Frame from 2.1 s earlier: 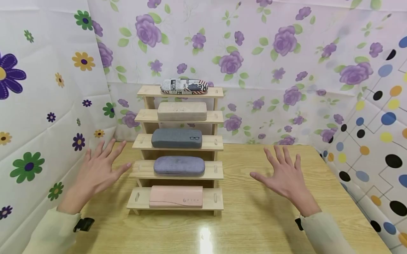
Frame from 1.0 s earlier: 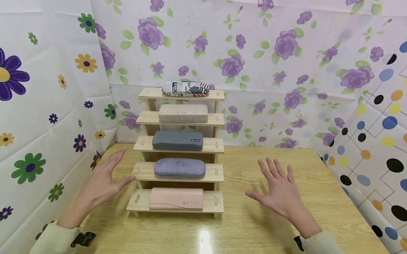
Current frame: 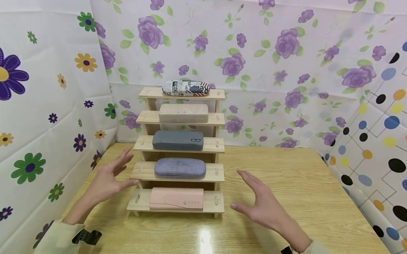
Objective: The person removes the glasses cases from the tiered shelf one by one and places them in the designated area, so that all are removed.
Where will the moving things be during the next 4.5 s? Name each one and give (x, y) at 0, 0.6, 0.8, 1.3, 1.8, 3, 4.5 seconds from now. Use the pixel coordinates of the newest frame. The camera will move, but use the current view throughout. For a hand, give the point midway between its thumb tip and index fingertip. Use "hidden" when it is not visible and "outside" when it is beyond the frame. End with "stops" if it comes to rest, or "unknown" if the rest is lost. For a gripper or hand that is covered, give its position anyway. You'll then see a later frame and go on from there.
right hand: (231, 185) (218, 195) (214, 197) (208, 199) (201, 199) (196, 197) (195, 198)

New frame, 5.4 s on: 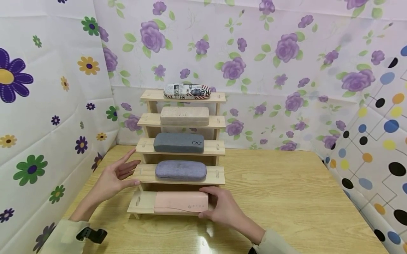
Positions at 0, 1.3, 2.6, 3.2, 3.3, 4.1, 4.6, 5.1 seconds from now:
pink glasses case: (181, 202) (189, 203) (227, 177) (252, 166) (256, 165) (262, 163) (257, 163) (253, 164)
right hand: (197, 200) (205, 198) (243, 174) (266, 166) (270, 165) (273, 163) (267, 162) (262, 161)

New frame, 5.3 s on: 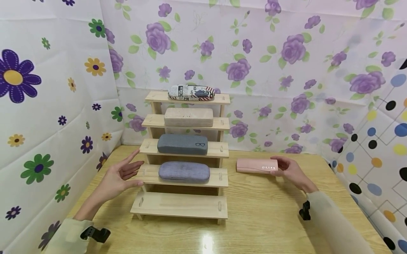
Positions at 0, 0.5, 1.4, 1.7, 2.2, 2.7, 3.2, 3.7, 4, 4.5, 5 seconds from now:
right hand: (266, 163) (265, 165) (264, 164) (264, 163) (264, 162) (267, 161) (269, 167) (264, 178) (258, 183) (250, 186) (235, 184)

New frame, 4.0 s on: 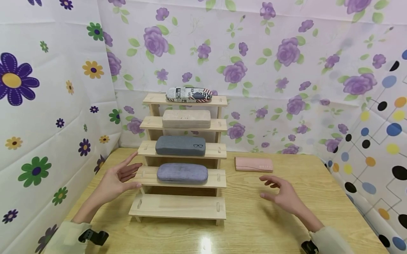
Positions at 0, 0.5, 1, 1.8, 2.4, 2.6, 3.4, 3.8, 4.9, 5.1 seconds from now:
lavender oval glasses case: (182, 173) (182, 173) (182, 173) (182, 173) (182, 173) (183, 173) (185, 174) (186, 174) (189, 176) (192, 177)
right hand: (255, 184) (248, 186) (233, 184) (207, 176) (198, 172) (196, 172) (198, 174) (197, 174) (198, 174) (201, 174)

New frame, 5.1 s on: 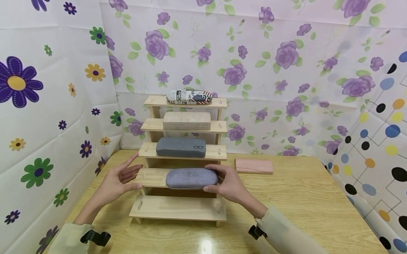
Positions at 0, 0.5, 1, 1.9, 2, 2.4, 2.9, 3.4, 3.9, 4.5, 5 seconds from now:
lavender oval glasses case: (192, 179) (198, 180) (207, 180) (233, 181) (237, 181) (249, 181) (258, 180) stops
right hand: (201, 176) (207, 177) (217, 177) (244, 179) (247, 179) (258, 178) (266, 178) (266, 178) (264, 178) stops

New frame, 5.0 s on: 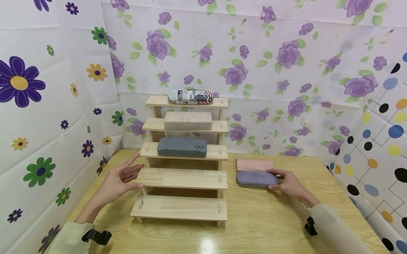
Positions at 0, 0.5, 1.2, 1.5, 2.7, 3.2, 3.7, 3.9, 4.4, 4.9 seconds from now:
right hand: (263, 177) (263, 177) (263, 175) (263, 175) (260, 172) (247, 175) (237, 172) (232, 169) (212, 160) (200, 150)

